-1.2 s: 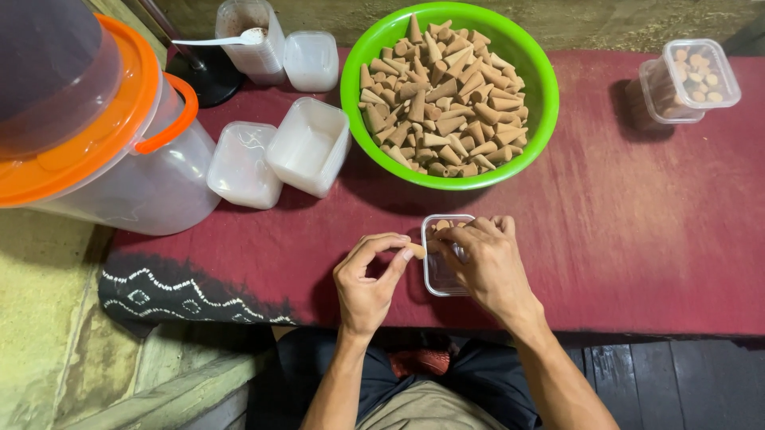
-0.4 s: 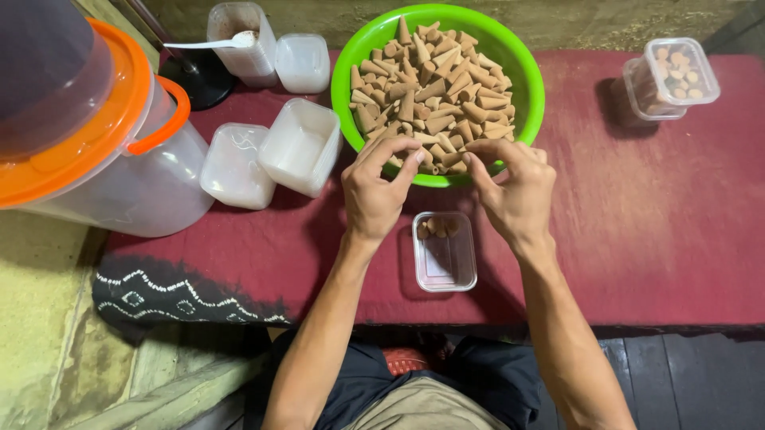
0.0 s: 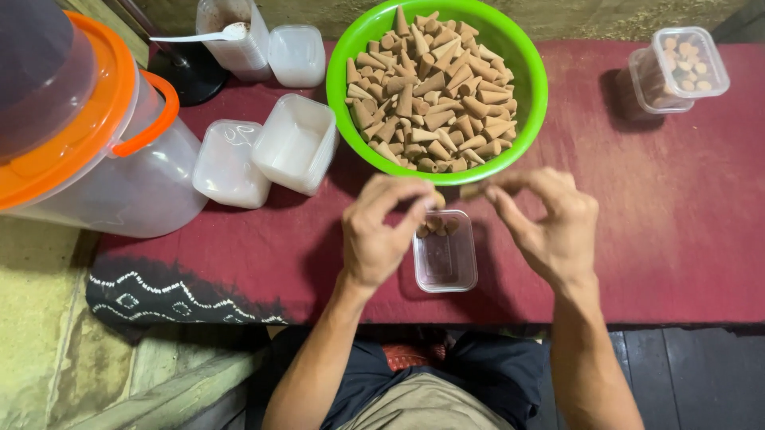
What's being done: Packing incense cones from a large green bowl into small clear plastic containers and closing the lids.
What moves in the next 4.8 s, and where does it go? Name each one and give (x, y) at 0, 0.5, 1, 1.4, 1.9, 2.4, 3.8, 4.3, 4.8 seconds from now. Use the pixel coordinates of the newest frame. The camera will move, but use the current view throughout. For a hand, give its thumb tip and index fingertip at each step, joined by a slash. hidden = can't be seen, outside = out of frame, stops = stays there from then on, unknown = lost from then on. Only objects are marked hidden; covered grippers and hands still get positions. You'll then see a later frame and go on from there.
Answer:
tan incense cone: (435, 199) (446, 235) hidden hidden hidden (442, 241) (436, 223) stops
tan incense cone: (472, 190) (458, 227) (454, 224) (453, 224) (454, 222) (455, 223) hidden hidden hidden
left hand: (435, 200)/(435, 194) (450, 232)/(453, 224) (447, 238)/(450, 237) (446, 240)/(450, 237) (444, 241)/(449, 239) (429, 241)/(423, 236) (434, 237)/(435, 225) (436, 242)/(439, 200) (436, 241)/(442, 202)
right hand: (490, 193)/(492, 183) (470, 242)/(472, 236) (459, 242)/(468, 237) (462, 242)/(467, 236) (465, 241)/(472, 236) (452, 258)/(451, 236) (454, 244)/(457, 230) (453, 244)/(454, 225) (456, 247)/(453, 223)

